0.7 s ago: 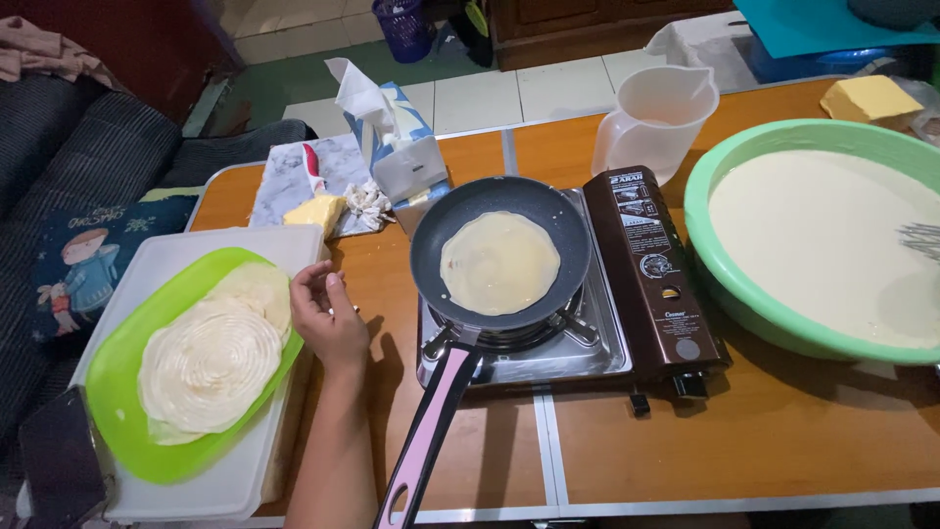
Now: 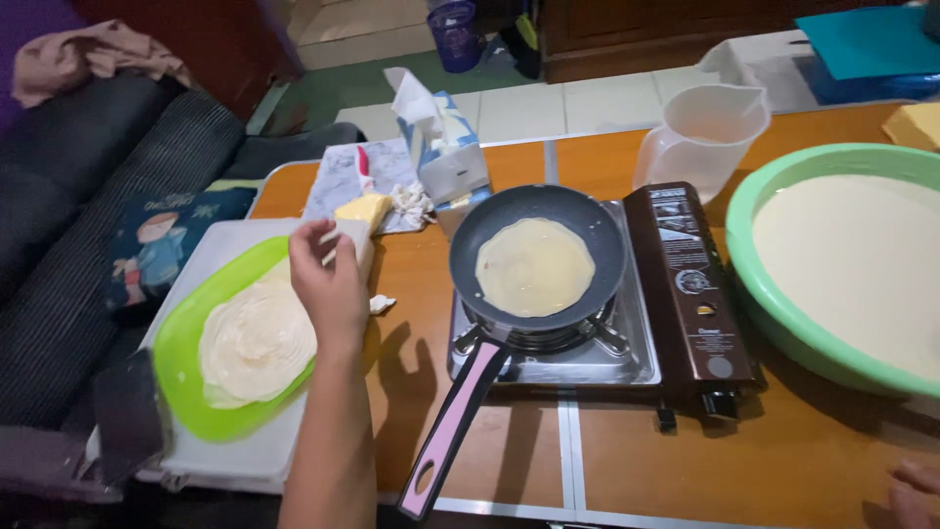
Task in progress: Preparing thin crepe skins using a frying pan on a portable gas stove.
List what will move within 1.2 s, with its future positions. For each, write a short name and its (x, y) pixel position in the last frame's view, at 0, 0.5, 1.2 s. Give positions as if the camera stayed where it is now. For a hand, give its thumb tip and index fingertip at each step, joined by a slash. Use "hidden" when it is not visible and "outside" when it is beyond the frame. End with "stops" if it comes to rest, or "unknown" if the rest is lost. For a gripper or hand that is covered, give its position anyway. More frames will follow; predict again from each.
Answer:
small crumpled white tissue wad: (382, 304) (432, 281) (536, 233)
left hand: (344, 238)/(326, 222) (384, 285)/(376, 268) (514, 236)/(515, 231)

